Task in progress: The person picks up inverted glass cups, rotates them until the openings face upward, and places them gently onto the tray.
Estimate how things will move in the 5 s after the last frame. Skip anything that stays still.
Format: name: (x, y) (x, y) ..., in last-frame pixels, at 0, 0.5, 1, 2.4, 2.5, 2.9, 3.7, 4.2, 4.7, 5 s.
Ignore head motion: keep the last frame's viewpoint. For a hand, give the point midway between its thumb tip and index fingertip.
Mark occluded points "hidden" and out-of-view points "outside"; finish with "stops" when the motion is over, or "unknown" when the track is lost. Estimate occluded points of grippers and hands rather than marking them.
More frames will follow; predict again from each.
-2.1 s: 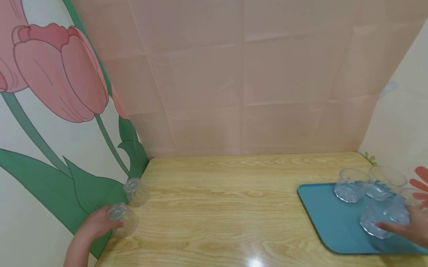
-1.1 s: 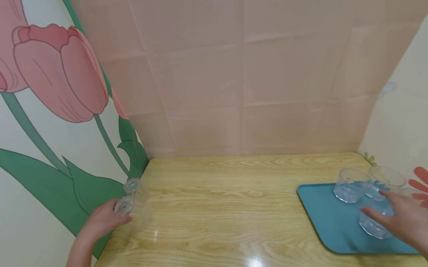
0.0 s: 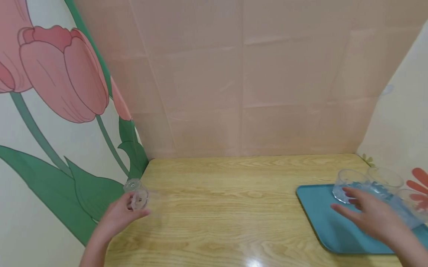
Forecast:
clear glass cup: (146, 202) (155, 198) (166, 192) (196, 189) (198, 188) (203, 186) (220, 183) (226, 182) (232, 182) (236, 184)
left hand: (151, 201) (160, 197) (170, 192) (195, 191) (197, 191) (202, 188) (217, 186) (224, 185) (230, 185) (234, 187)
right hand: (345, 197) (331, 195) (319, 192) (288, 192) (285, 191) (277, 191) (263, 190) (257, 189) (254, 187) (253, 188)

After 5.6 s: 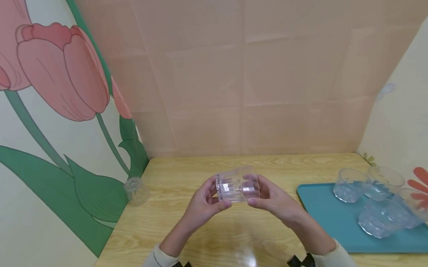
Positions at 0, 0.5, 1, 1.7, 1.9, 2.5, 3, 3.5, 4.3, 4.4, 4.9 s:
clear glass cup: (238, 185) (238, 186) (238, 188) (250, 190) (254, 190) (267, 190) (280, 190) (293, 189) (315, 189) (317, 189) (323, 190)
left hand: (237, 189) (237, 190) (236, 192) (227, 194) (223, 194) (211, 194) (197, 193) (183, 193) (159, 184) (157, 184) (151, 184)
right hand: (253, 188) (254, 188) (257, 188) (268, 191) (272, 191) (285, 189) (299, 189) (313, 190) (334, 188) (335, 188) (340, 188)

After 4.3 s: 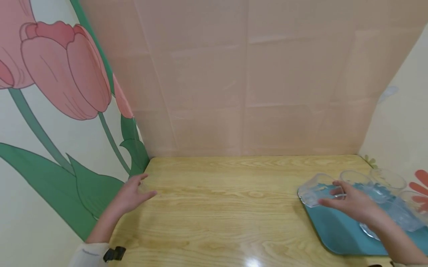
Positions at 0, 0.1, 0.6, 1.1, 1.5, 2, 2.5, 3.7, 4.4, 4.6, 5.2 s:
clear glass cup: (316, 191) (319, 191) (324, 191) (326, 191) (327, 192) (327, 191) (327, 191) (326, 190) (321, 189) stops
left hand: (160, 184) (158, 183) (151, 184) (148, 185) (145, 186) (143, 188) (142, 187) (141, 190) (142, 194) stops

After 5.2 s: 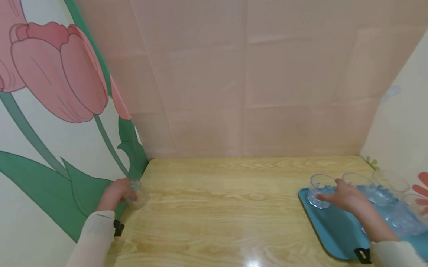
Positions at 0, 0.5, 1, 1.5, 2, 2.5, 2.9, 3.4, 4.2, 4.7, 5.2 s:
clear glass cup: (136, 194) (137, 194) (141, 190) (152, 189) (162, 189) (172, 187) (183, 187) (195, 186) (220, 185) (228, 183) (236, 183)
left hand: (139, 196) (140, 192) (144, 188) (155, 189) (165, 188) (176, 187) (186, 186) (201, 187) (221, 186) (229, 185) (236, 185)
right hand: (336, 188) (337, 187) (334, 180) (322, 182) (310, 186) (297, 189) (290, 192) (278, 193) (262, 190) (259, 188) (258, 188)

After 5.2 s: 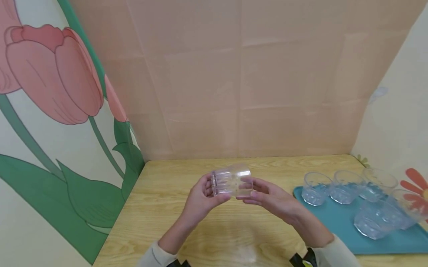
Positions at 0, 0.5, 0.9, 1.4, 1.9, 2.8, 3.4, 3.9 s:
clear glass cup: (232, 182) (237, 183) (238, 184) (239, 183) (240, 184) (253, 188) (265, 192) (277, 198)
left hand: (232, 184) (237, 186) (238, 186) (239, 187) (241, 187) (255, 195) (266, 201) (278, 208)
right hand: (253, 186) (252, 185) (254, 186) (255, 185) (257, 186) (272, 187) (286, 191) (297, 197)

